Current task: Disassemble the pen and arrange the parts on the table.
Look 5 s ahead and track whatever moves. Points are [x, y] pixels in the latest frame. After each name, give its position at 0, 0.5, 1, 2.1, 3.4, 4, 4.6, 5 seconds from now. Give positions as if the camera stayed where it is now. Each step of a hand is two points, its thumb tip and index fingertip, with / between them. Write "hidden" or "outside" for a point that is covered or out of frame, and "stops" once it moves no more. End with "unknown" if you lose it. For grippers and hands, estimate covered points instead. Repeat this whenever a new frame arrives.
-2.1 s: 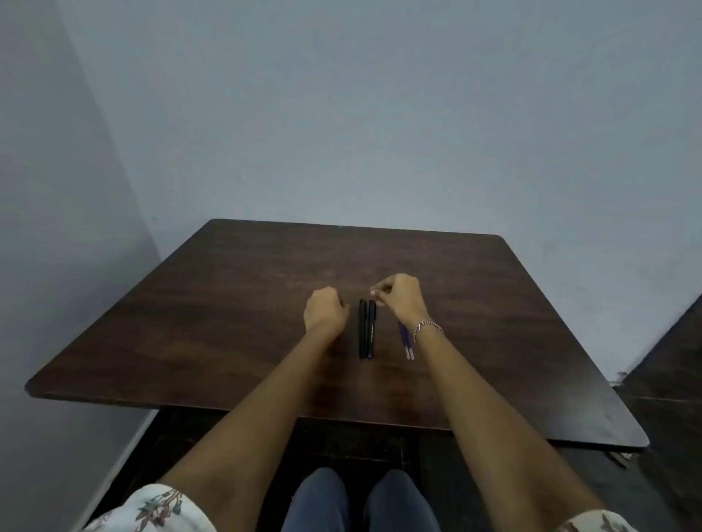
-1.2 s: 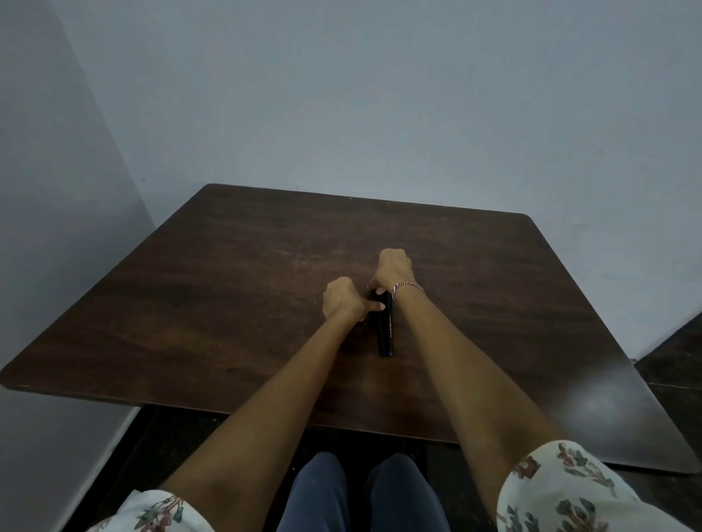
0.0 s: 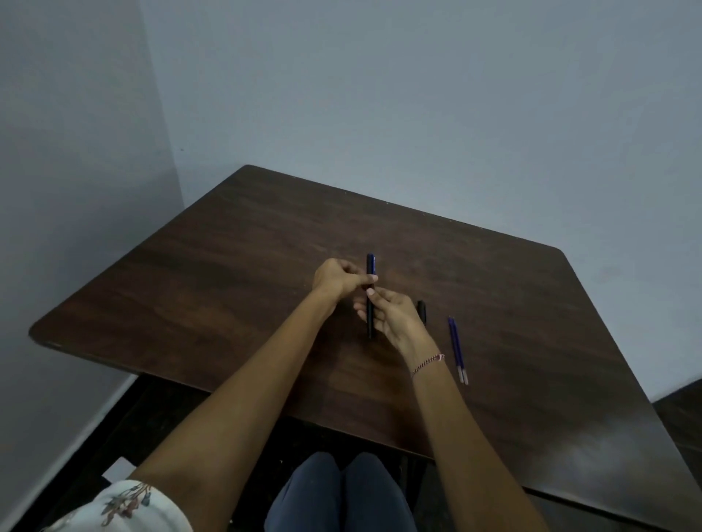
black pen barrel: [371, 314] [413, 325] [427, 320] [374, 357] [377, 360] [373, 362] stops
black pen cap: [371, 265] [416, 271] [433, 260] [359, 306] stops
left hand: [375, 272]/[366, 278] [413, 266]/[428, 275] [430, 256]/[441, 265] [359, 286]/[352, 285] [376, 306]/[385, 294] [374, 303]/[384, 294] [371, 297]/[390, 298] [380, 303]/[384, 304]
right hand: [368, 293]/[361, 290] [408, 300]/[401, 293] [419, 296]/[413, 293] [371, 328]/[368, 319] [370, 330]/[368, 323] [370, 331]/[366, 326] stops

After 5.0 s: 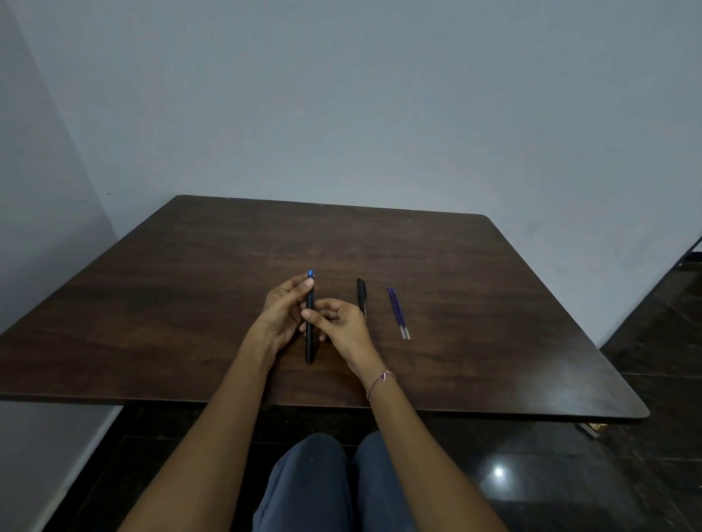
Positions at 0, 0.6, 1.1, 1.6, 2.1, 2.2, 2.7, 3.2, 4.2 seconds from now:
blue and black pen tip section: [310, 285] [305, 285] [307, 283] [307, 283] [308, 284] [308, 284] [304, 278] [295, 263] hidden
left hand: [312, 280]/[315, 280] [309, 282]/[306, 272] [306, 281]/[308, 273] [304, 282]/[308, 269] [302, 283]/[310, 269] [306, 283]/[308, 269] [308, 275]/[303, 265] [296, 257]/[291, 248] [292, 261]/[286, 262]
right hand: [303, 310]/[302, 306] [303, 311]/[307, 305] [305, 310]/[310, 304] [306, 310]/[310, 304] [305, 312]/[310, 306] [305, 311]/[311, 304] [306, 313]/[312, 298] [304, 315]/[309, 301] [304, 310]/[313, 289]

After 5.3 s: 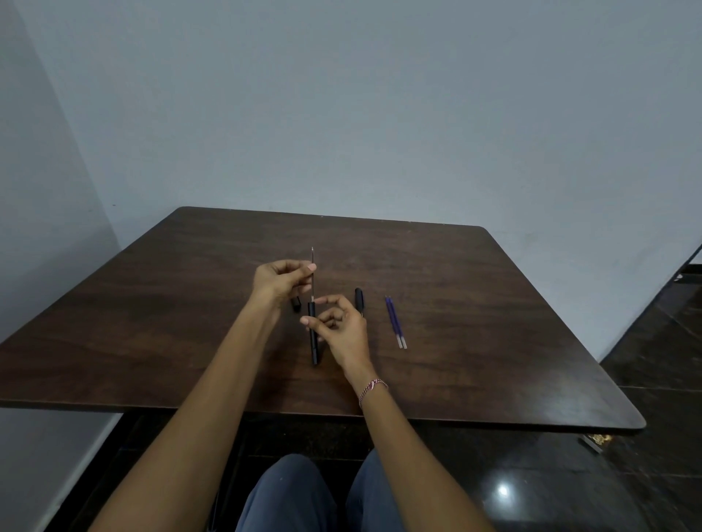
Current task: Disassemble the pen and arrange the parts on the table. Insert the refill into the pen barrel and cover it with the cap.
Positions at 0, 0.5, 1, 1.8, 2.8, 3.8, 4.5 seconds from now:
black pen barrel: [314, 335] [313, 336] [313, 335] [315, 334] [328, 315] [317, 306] [318, 311]
thin dark and white pen refill: [313, 282] [301, 268] [252, 274] [222, 315] [210, 324] stops
blue ink pen refill: [397, 322] [397, 322] [397, 322] [397, 322] [397, 322] [397, 322] [412, 324]
left hand: [314, 268]/[310, 268] [297, 248]/[294, 247] [256, 254]/[253, 254] [235, 298]/[229, 299] [318, 307]/[320, 303] stops
right hand: [302, 319]/[316, 304] [301, 319]/[316, 305] [302, 318]/[316, 305] [305, 316]/[320, 298] [332, 301]/[345, 292] [398, 305]/[409, 314] [400, 314]/[412, 315]

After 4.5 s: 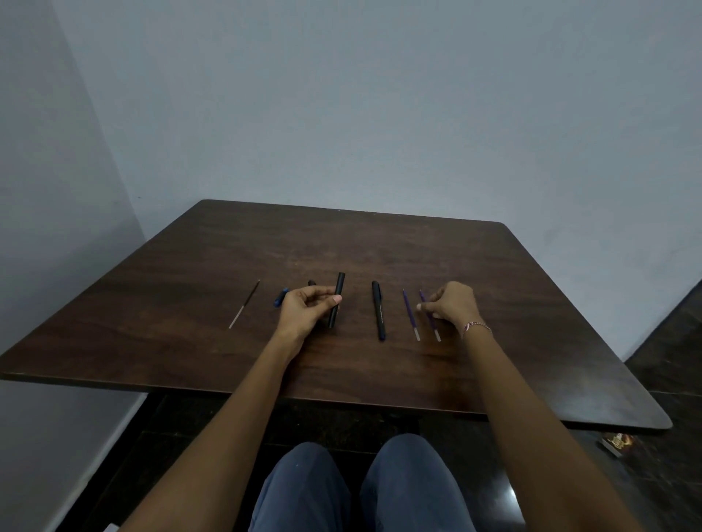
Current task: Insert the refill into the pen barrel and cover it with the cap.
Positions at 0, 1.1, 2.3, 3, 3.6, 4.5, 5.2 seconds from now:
black pen barrel: [337, 301] [340, 303] [340, 301] [336, 300] [291, 294] [284, 297] [292, 305]
blue and black pen tip section: [281, 297] [281, 297] [281, 297] [281, 297] hidden hidden [384, 274]
blue ink pen refill: [430, 316] [385, 257] [356, 269] [351, 265] [297, 259] [281, 263] [298, 269]
left hand: [340, 299]/[336, 291] [346, 305]/[344, 294] [345, 304]/[342, 293] [342, 303]/[338, 292] [295, 297]/[288, 287] [287, 302]/[280, 292] [297, 305]/[290, 297]
right hand: [417, 306]/[430, 307] [387, 255]/[394, 249] [355, 271]/[357, 274] [351, 264]/[351, 267] [337, 256]/[337, 261] [293, 296]/[291, 299] [386, 286]/[395, 275]

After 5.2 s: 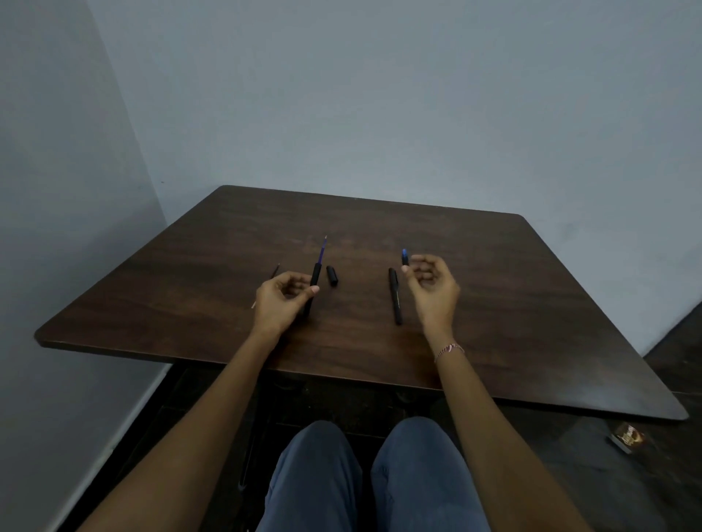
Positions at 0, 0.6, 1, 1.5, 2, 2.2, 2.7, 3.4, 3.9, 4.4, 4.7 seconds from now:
black pen barrel: [313, 289] [362, 298] [367, 308] [367, 307] [367, 307] [367, 308] [366, 308] [367, 308] stops
blue and black pen tip section: [405, 261] [426, 270] [432, 269] [432, 269] [432, 269] [432, 269] [427, 271] [421, 276] [404, 281] stops
blue ink pen refill: [321, 253] [383, 267] [399, 285] [399, 287] [399, 287] [398, 288] [397, 288] [398, 289] [392, 291] hidden hidden
left hand: [317, 289]/[311, 281] [365, 298]/[364, 292] [371, 311]/[373, 302] [371, 311]/[372, 301] [371, 312]/[373, 302] stops
right hand: [405, 273]/[415, 262] [421, 273]/[433, 256] [429, 273]/[442, 258] [426, 273]/[437, 259] [428, 273]/[437, 259] [427, 273]/[437, 259] [423, 276]/[433, 260] [415, 278]/[423, 265] [403, 282]/[405, 271] [400, 283]/[403, 277] [400, 288]/[403, 263]

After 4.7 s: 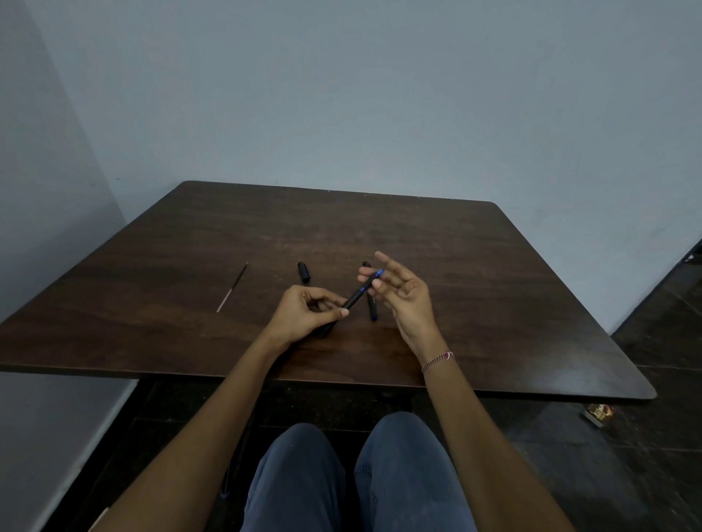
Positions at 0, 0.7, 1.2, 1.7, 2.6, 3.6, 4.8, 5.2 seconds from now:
right hand: [373, 283]/[374, 257] [369, 288]/[367, 262] [364, 286]/[371, 275] [373, 282]/[375, 269] [368, 287]/[373, 274] [370, 280]/[374, 276] [369, 281]/[365, 260] [366, 285]/[370, 274]

